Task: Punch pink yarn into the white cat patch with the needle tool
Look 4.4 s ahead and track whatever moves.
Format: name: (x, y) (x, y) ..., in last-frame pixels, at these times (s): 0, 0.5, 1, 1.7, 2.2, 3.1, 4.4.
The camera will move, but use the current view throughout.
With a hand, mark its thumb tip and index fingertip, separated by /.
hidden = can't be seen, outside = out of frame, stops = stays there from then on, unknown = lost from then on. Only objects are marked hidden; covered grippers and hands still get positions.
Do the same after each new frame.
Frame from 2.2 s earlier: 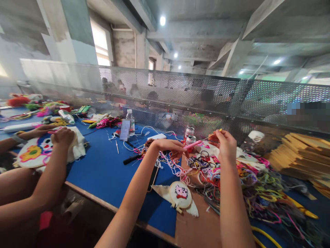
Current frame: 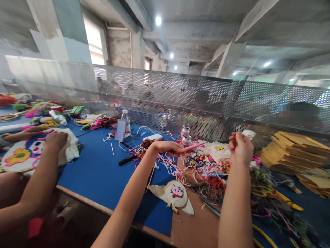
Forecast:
pink punch needle: (190, 148) (175, 138) (167, 128) (176, 125) (174, 124) (172, 124) (172, 128)
yellow yarn strand: (203, 143) (190, 132) (177, 122) (171, 114) (169, 112) (172, 147) (168, 147)
left hand: (72, 137)/(64, 141) (174, 142)/(172, 147) (166, 133)/(170, 139) (180, 135)/(180, 135) (177, 134)/(178, 134) (175, 133)/(176, 133) (174, 125)/(176, 135)
right hand: (238, 131)/(234, 135) (291, 150)/(283, 151) unknown

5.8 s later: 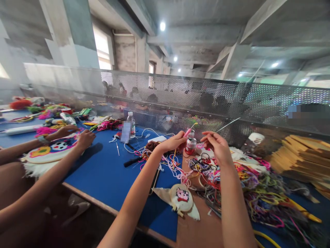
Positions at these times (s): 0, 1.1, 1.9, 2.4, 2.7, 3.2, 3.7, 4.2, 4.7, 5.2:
pink punch needle: (187, 134) (180, 162) (181, 167) (178, 169) (180, 171) (180, 171) stops
yellow yarn strand: (194, 125) (188, 153) hidden hidden hidden hidden hidden hidden hidden hidden
left hand: (189, 138)/(185, 140) (187, 172)/(182, 168) (187, 174)/(181, 173) (181, 168)/(177, 174) (181, 173)/(184, 168) (181, 174)/(188, 169) (182, 173)/(190, 167) (182, 173)/(190, 168) (182, 174)/(190, 169) (184, 175)/(190, 169)
right hand: (207, 135)/(204, 134) (200, 161)/(199, 162) (192, 173)/(193, 173) (194, 172)/(195, 172) (189, 174)/(190, 174) (192, 173)/(192, 173) (196, 171)/(197, 171) (195, 172)/(195, 172) (197, 172)/(198, 171) (198, 172)/(199, 172)

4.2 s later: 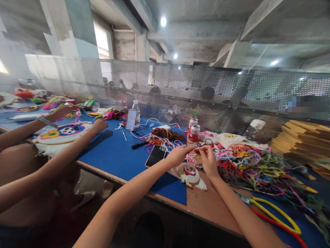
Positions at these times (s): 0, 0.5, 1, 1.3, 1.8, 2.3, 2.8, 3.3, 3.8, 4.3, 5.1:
pink punch needle: (188, 149) (188, 150) (188, 150) (188, 150) (188, 150) (188, 150) (188, 150) (188, 150) (195, 154) stops
left hand: (187, 152)/(195, 147) (187, 152)/(195, 148) (189, 153)/(195, 148) (190, 152)/(194, 148) (190, 152)/(194, 148) (190, 152)/(194, 149) (189, 153)/(195, 149) (189, 152)/(193, 149) (198, 159)/(195, 158) (198, 158)/(197, 156) (198, 158)/(195, 155)
right hand: (200, 148)/(200, 149) (202, 148)/(203, 148) (203, 147)/(204, 148) (203, 147)/(204, 148) (203, 147)/(203, 148) (203, 147)/(203, 148) (202, 148)/(203, 149) (203, 147)/(203, 148) (212, 149)/(211, 151) (211, 152)/(211, 154) (208, 156)/(206, 156)

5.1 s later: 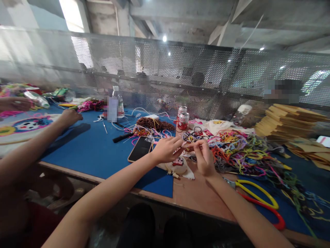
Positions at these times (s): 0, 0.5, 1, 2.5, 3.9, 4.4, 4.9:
long thin wire threader: hidden hidden (268, 158) (262, 153) (268, 159) (253, 156) (267, 159)
right hand: (195, 145)/(193, 146) (193, 147)/(191, 147) (192, 147)/(189, 147) (189, 147)/(187, 147) (191, 147)/(189, 146) (188, 148)/(186, 148) (192, 147)/(190, 147)

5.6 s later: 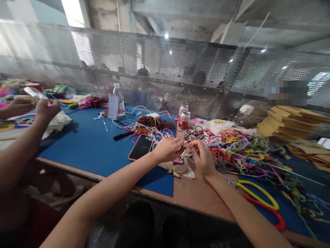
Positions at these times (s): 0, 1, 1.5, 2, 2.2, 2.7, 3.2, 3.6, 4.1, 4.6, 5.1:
long thin wire threader: (267, 164) (270, 159) (268, 158) (269, 160) (268, 159) (268, 159) (268, 158) (267, 157) (266, 159) (257, 158) (265, 164)

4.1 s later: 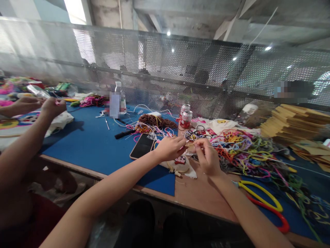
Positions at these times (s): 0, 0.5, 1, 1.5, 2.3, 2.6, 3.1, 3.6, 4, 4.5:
long thin wire threader: (271, 160) (261, 158) (270, 165) (269, 162) (268, 160) (269, 160) (268, 161) stops

